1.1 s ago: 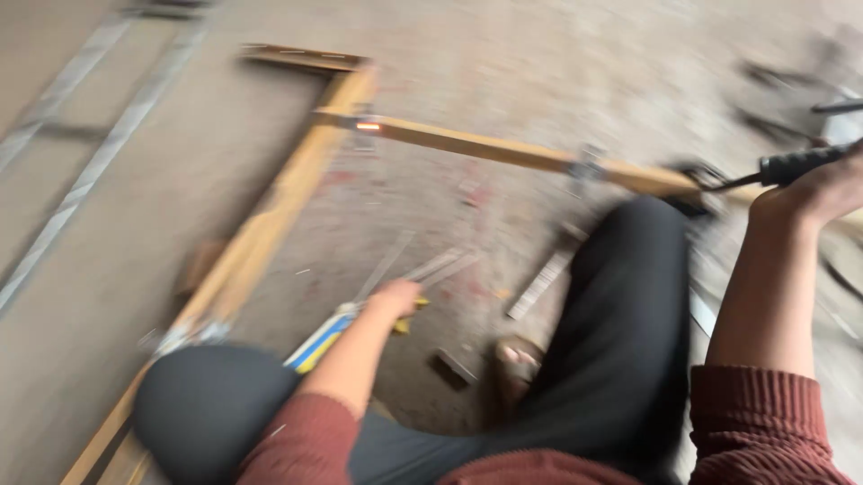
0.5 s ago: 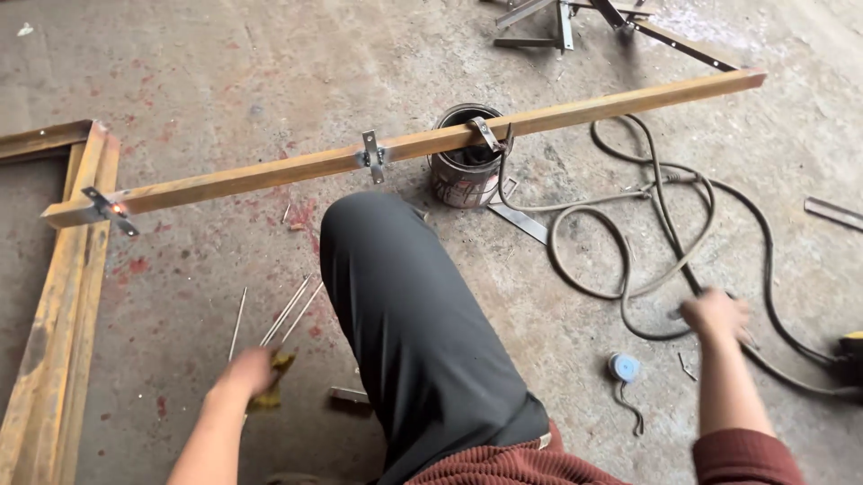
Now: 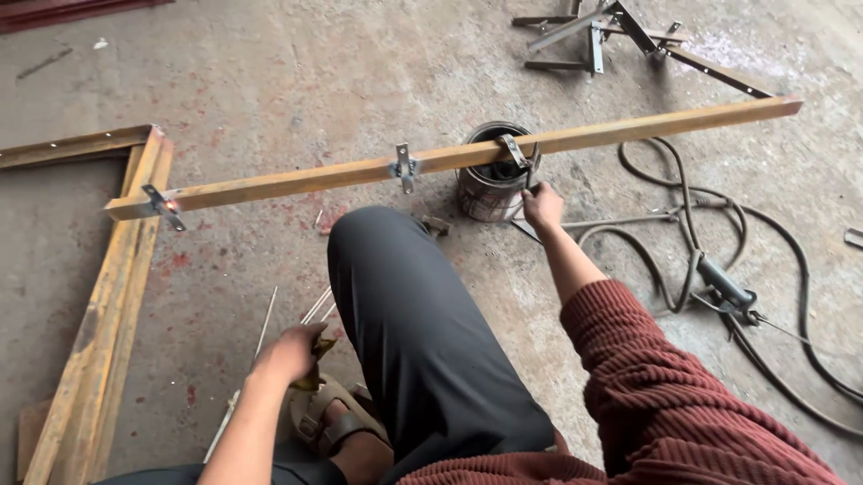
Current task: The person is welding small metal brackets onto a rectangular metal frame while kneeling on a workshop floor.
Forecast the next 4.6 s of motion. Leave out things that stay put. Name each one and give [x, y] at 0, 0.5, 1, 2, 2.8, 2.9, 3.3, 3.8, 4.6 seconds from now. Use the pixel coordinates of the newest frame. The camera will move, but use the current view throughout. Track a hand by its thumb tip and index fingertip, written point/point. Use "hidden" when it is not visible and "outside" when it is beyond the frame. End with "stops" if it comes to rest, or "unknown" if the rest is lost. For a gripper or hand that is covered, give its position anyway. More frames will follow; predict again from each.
long rusty metal tube with brackets: [436, 160] [436, 160] [436, 160] [436, 160] [441, 174] [434, 171] [406, 171] [126, 187] outside
metal ground clamp with cable: [515, 151] [503, 116] [653, 323] hidden hidden hidden hidden hidden hidden
yellow rag: [314, 358] [331, 348] [322, 358] [301, 183] [309, 198] [298, 191] [247, 191] outside outside
left hand: [312, 359]/[328, 325] [317, 373]/[334, 332] [328, 351]/[342, 329] [284, 171]/[298, 160] [299, 219]/[296, 198] [288, 215]/[286, 187] [237, 215]/[232, 180] outside outside
right hand: [521, 191]/[532, 190] [547, 129]/[540, 138] [675, 310]/[666, 310] [629, 175]/[618, 117] [618, 183]/[604, 159] [615, 183]/[604, 159] [597, 159]/[588, 129] [363, 94]/[357, 65] [120, 226]/[79, 215]

